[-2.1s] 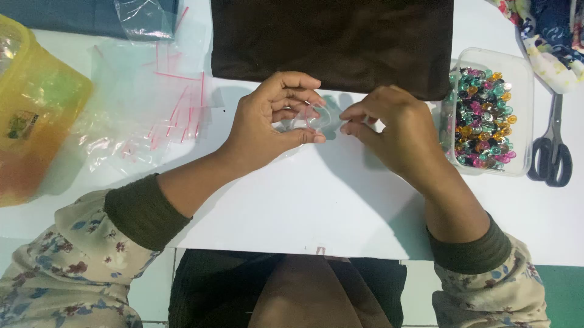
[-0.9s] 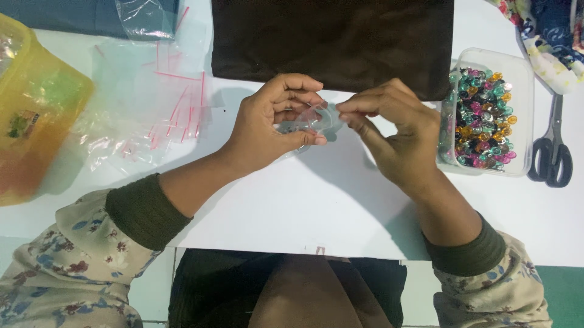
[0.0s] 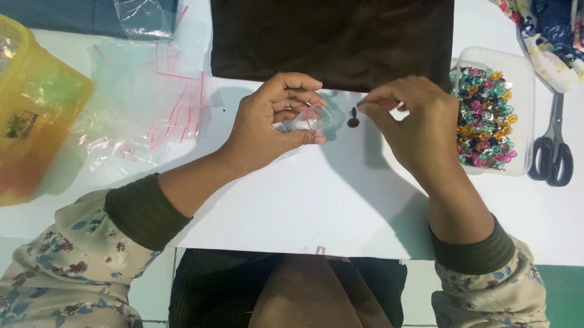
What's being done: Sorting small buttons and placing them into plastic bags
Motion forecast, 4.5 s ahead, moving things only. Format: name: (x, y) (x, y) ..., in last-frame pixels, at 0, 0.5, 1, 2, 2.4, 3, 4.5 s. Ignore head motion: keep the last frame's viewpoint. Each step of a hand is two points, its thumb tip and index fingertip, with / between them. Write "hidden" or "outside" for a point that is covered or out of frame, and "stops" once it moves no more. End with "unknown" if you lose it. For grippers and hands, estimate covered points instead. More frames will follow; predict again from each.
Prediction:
small clear zip bag: (308, 121) (310, 124) (309, 123) (311, 125) (308, 122) (310, 121) (333, 117)
small dark button: (360, 107) (323, 119) hidden hidden hidden hidden hidden
left hand: (326, 142)/(316, 86) (329, 144)/(321, 90) (328, 144)/(318, 90) (328, 144)/(320, 90) (327, 143)/(318, 91) (327, 142)/(320, 91) (325, 136)/(331, 115)
right hand: (364, 105)/(366, 98) (326, 123)/(331, 115) (349, 121)/(350, 112) (332, 119)/(332, 113) (352, 112)/(347, 102) (351, 102)/(350, 100) (347, 106)/(354, 96)

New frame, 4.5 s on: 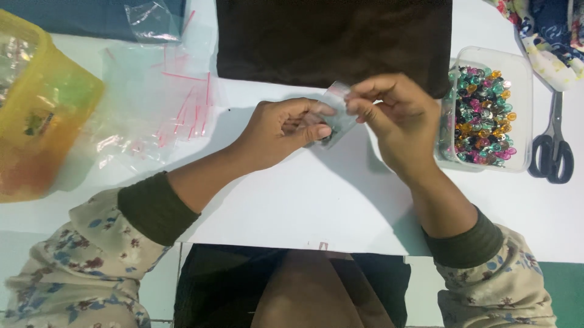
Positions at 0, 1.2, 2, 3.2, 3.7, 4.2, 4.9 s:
small clear zip bag: (334, 114) (0, 194) outside hidden hidden hidden hidden
left hand: (327, 133)/(332, 113) outside outside (277, 92)/(272, 103) (471, 80)/(475, 82) (462, 84)/(462, 84) (481, 78)/(473, 86)
right hand: (347, 103)/(355, 94) (3, 181)/outside (17, 133)/(7, 133) (314, 111)/(295, 106) (514, 85)/(505, 79) (506, 94)/(489, 73) (499, 99)/(491, 86)

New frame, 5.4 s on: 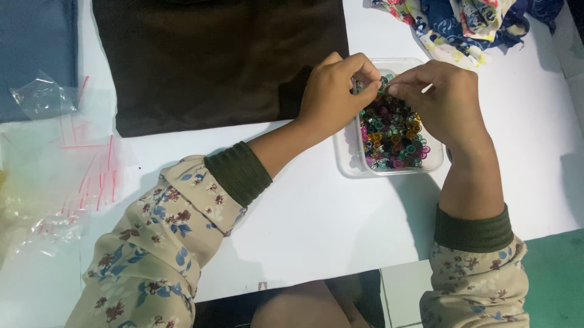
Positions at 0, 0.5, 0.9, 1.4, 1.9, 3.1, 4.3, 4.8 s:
small dark button: hidden (380, 75) (300, 117) (270, 133) stops
small dark button: hidden hidden (292, 120) (260, 129) hidden (260, 132) stops
left hand: (376, 84)/(374, 83) (371, 81)/(375, 70) (291, 121)/(290, 118) (253, 129)/(258, 127) (251, 131)/(255, 118) (361, 80)/(368, 89) (359, 81)/(372, 77) (354, 87)/(361, 91)
right hand: (393, 87)/(392, 85) (385, 70)/(385, 70) (301, 118)/(303, 120) (278, 130)/(278, 128) (273, 129)/(272, 125) (397, 87)/(385, 81) (395, 81)/(388, 82) (397, 83)/(391, 78)

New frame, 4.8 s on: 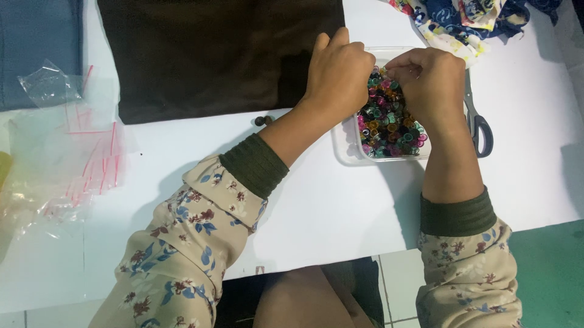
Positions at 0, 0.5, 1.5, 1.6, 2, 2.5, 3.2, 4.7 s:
left hand: (352, 76)/(359, 81) (376, 99)/(378, 101) (385, 96)/(398, 98) (388, 98)/(397, 100) (405, 84)/(412, 73) (387, 81)/(397, 81) (379, 68)/(390, 66) (260, 128)/(259, 115)
right hand: (395, 72)/(389, 67) (406, 106)/(400, 98) (421, 130)/(415, 133) (423, 128)/(416, 129) (415, 79)/(413, 78) (409, 93)/(402, 87) (404, 63)/(407, 61) (284, 122)/(281, 115)

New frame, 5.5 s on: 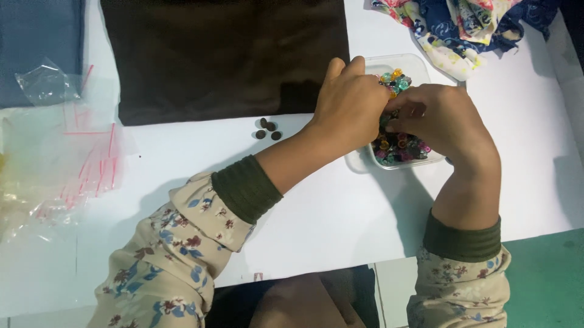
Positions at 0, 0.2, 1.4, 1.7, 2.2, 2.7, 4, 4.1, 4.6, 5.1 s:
left hand: (367, 108)/(374, 115) (367, 110)/(376, 116) (382, 84)/(389, 88) (399, 91)/(406, 85) (383, 90)/(398, 90) (381, 91)/(393, 92) (247, 141)/(252, 137) (249, 144)/(253, 140) (277, 135)/(283, 124) (385, 110)/(398, 109)
right hand: (393, 128)/(386, 112) (401, 125)/(389, 111) (403, 88)/(402, 105) (405, 84)/(407, 91) (415, 113)/(399, 106) (398, 115)/(389, 107) (281, 139)/(280, 136) (278, 140)/(279, 138) (305, 123)/(305, 117) (412, 122)/(404, 118)

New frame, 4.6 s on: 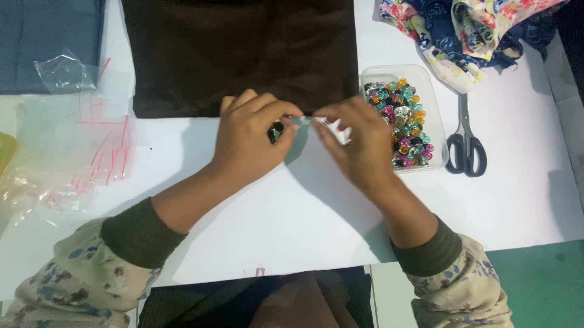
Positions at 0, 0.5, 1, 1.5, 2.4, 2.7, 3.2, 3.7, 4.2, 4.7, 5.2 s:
small clear zip bag: hidden hidden hidden hidden hidden hidden hidden (81, 129) (87, 116) (169, 116) (207, 142)
left hand: (291, 131)/(297, 120) (393, 113)/(405, 114) (390, 114)/(397, 119) (392, 101)/(392, 103) (258, 149)/(263, 140) (260, 151)/(262, 138) (126, 104)/(119, 92) (86, 149)/(98, 114) (78, 110)/(69, 105) (166, 118)/(164, 115) (221, 139)/(203, 138)
right hand: (318, 122)/(318, 115) (418, 127)/(410, 122) (410, 138)/(404, 131) (412, 107)/(407, 106) (292, 146)/(291, 143) (285, 147)/(285, 143) (221, 165)/(225, 163) (119, 136)/(71, 110) (108, 111)/(77, 91) (190, 116)/(181, 86) (222, 127)/(202, 128)

